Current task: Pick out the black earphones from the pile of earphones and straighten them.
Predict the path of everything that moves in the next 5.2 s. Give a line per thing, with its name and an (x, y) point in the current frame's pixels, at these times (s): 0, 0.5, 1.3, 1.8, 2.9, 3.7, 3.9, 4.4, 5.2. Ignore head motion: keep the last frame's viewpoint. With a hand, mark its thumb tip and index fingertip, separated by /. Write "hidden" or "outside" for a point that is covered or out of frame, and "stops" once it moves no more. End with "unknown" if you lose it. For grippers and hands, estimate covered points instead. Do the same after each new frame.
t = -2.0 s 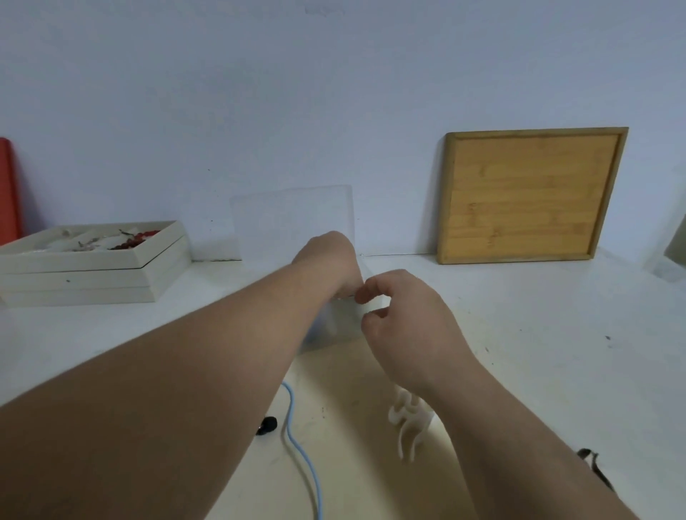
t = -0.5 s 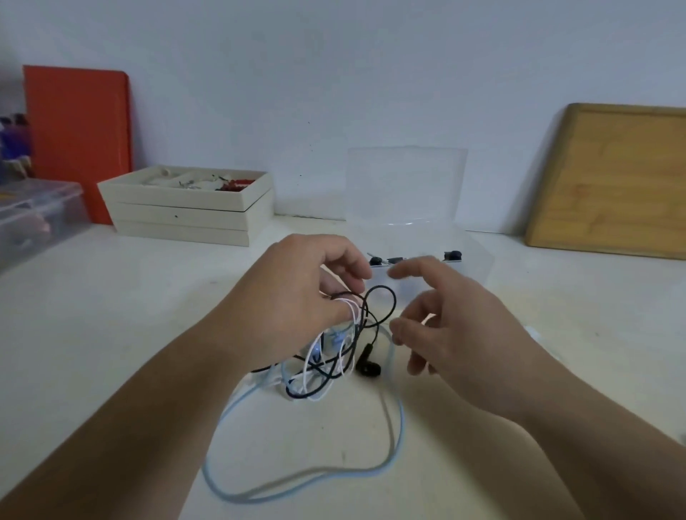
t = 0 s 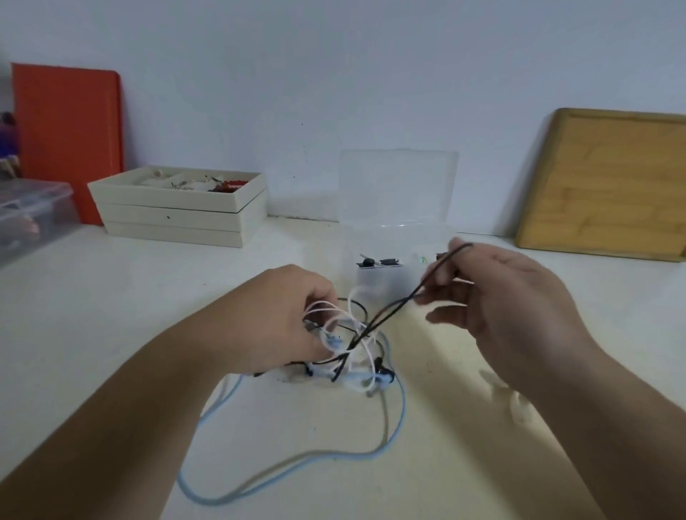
black earphones: (381, 318) (372, 288) (421, 295) (401, 364) (472, 238) (422, 404) (426, 403) (475, 312) (467, 365)
tangled blue and white earphones: (338, 348) (296, 302) (333, 354) (318, 331) (283, 317) (285, 342) (293, 341) (333, 340) (318, 324)
left hand: (335, 352)/(330, 332) (250, 295)/(288, 277) (338, 338)/(348, 332) (313, 292)/(315, 296) (263, 287)/(267, 286) (291, 293)/(312, 292) (294, 285)/(317, 294) (302, 316)/(328, 321) (325, 283)/(346, 262)
right hand: (446, 248)/(445, 282) (527, 237)/(551, 250) (596, 181)/(545, 207) (436, 346)/(424, 326) unknown

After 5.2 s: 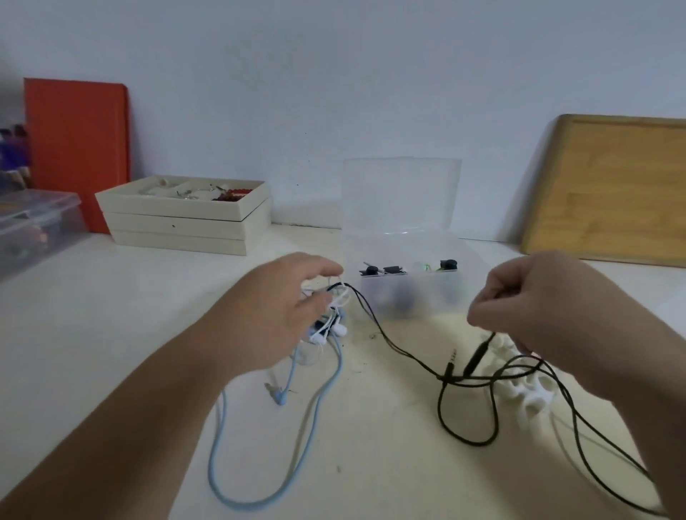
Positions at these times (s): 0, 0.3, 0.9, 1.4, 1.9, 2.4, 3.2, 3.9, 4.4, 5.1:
black earphones: (472, 375) (452, 379) (453, 359) (444, 360) (456, 354) (452, 356) (462, 344) (459, 345) (456, 355) (432, 383)
tangled blue and white earphones: (322, 332) (334, 352) (361, 348) (372, 327) (348, 317) (350, 345) (333, 350) (361, 365) (338, 338) (376, 350)
left hand: (328, 291)/(349, 270) (344, 317)/(348, 316) (303, 333)/(331, 334) (428, 337)/(398, 300) (328, 287)/(342, 286) (395, 260)/(380, 303) (335, 311)/(358, 314) (354, 328)/(388, 318) (335, 284)/(339, 290) (393, 288)/(376, 314)
right hand: (478, 322)/(488, 328) (478, 321)/(460, 267) (438, 280)/(441, 297) (431, 268)/(389, 296) (436, 266)/(433, 284) (445, 253)/(435, 275) (463, 237)/(470, 264) (450, 251)/(458, 260) (439, 273)/(489, 264) (404, 327)/(437, 308)

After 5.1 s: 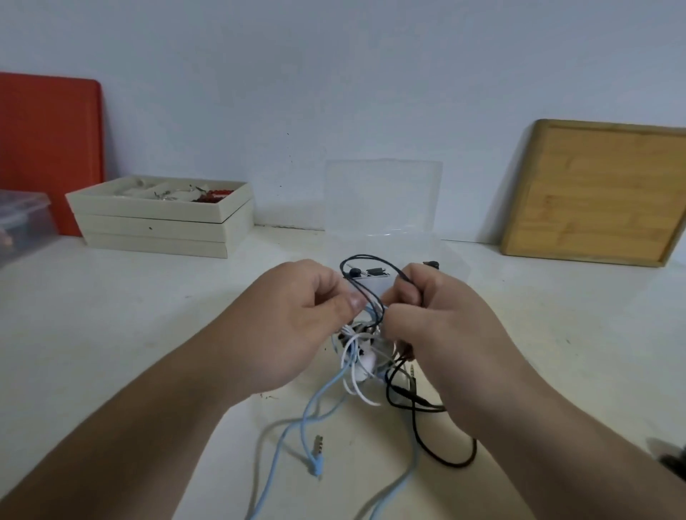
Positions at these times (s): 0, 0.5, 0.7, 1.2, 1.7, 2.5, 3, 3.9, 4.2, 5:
black earphones: (413, 386) (433, 368) (448, 352) (440, 371) (432, 400) (426, 402) stops
tangled blue and white earphones: (357, 354) (339, 337) (336, 316) (341, 319) (357, 321) (347, 310) (354, 305) (362, 297) stops
left hand: (374, 291)/(357, 317) (340, 294)/(322, 308) (322, 279)/(315, 295) (339, 281)/(318, 281) (363, 295)/(344, 291) (337, 278)/(342, 287) (350, 279)/(352, 284) (374, 298)/(369, 296) (357, 293)/(364, 297) (352, 292)/(371, 298)
right hand: (384, 330)/(418, 310) (425, 251)/(424, 268) (484, 210)/(479, 240) (404, 280)/(466, 279) (377, 311)/(416, 317) (378, 315)/(406, 319) (365, 302)/(382, 334) (358, 321)/(370, 337) (360, 316)/(377, 339) (358, 323)/(377, 343)

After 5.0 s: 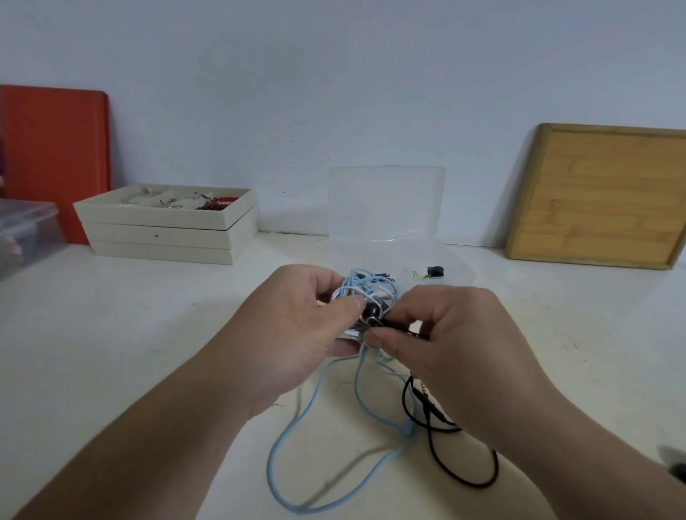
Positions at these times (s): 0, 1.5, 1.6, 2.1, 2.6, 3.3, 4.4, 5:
black earphones: (429, 407) (441, 403) (443, 402) (452, 384) (450, 392) (500, 383) (524, 373) (529, 383)
tangled blue and white earphones: (367, 303) (338, 343) (342, 344) (279, 351) (231, 327) (251, 332) (323, 369) (229, 342)
left hand: (358, 299)/(377, 305) (332, 297)/(319, 275) (334, 303)/(329, 279) (250, 293)/(263, 269) (385, 336)/(392, 321) (376, 271)/(368, 305) (342, 304)/(353, 313) (300, 292)/(284, 321)
right hand: (364, 330)/(383, 350) (382, 345)/(422, 348) (385, 336)/(424, 344) (421, 297)/(428, 308) (424, 300)/(424, 319) (501, 251)/(472, 268) (527, 259)/(541, 276) (516, 334)/(531, 341)

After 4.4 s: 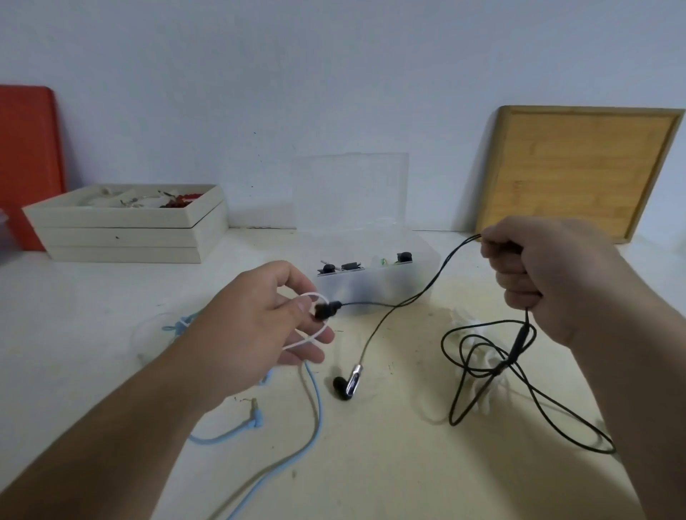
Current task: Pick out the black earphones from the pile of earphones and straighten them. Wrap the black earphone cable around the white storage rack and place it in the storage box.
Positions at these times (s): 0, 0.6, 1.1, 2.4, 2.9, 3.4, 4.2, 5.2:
black earphones: (482, 348) (494, 359) (497, 369) (463, 381) (456, 391) (462, 381) (459, 315) (398, 326)
tangled blue and white earphones: (279, 359) (172, 334) stops
white cable storage rack: hidden hidden hidden (335, 300) (327, 282) (351, 297) (333, 297) (347, 329)
left hand: (306, 294)/(317, 303) (262, 285)/(245, 315) (292, 276)/(296, 251) (347, 312)/(346, 279) (339, 290)/(333, 263) (359, 313)/(368, 294) (336, 296)/(353, 274) (362, 341)/(373, 293)
right hand: (485, 239)/(496, 254) (480, 313)/(495, 318) (453, 317)/(462, 323) (385, 310)/(367, 303) (361, 322)/(362, 312) (378, 288)/(379, 295) (490, 191)/(495, 189) (366, 281)/(362, 314)

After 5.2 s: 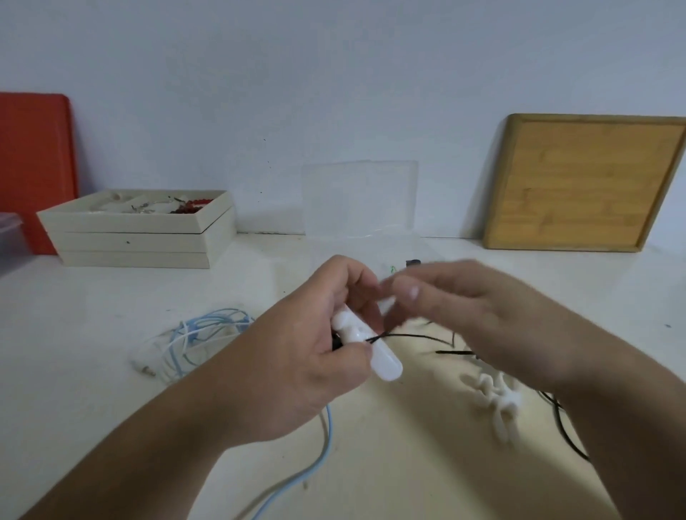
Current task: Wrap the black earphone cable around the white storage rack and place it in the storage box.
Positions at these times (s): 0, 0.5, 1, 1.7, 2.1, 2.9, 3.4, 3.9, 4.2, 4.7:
black earphones: (413, 337) (380, 305) (375, 286) (381, 283) (388, 279) (362, 270) (354, 284) (400, 306) (351, 269) (339, 271)
white cable storage rack: (364, 341) (361, 334) (358, 297) (366, 304) (366, 298) (369, 276) (354, 283) (399, 309) (348, 266) (333, 266)
left hand: (376, 352)/(387, 303) (352, 344)/(364, 325) (357, 304)/(382, 269) (369, 294)/(387, 263) (362, 299)/(374, 274) (352, 286)/(361, 261) (346, 299)/(352, 267) (392, 333)/(399, 292) (338, 280)/(341, 252) (322, 276)/(327, 250)
right hand: (381, 292)/(375, 324) (378, 286)/(401, 323) (395, 262)/(411, 307) (404, 255)/(395, 297) (411, 252)/(423, 295) (364, 299)/(364, 346) (381, 308)/(379, 341) (415, 257)/(420, 292) (353, 318)/(356, 367) (377, 316)/(383, 360)

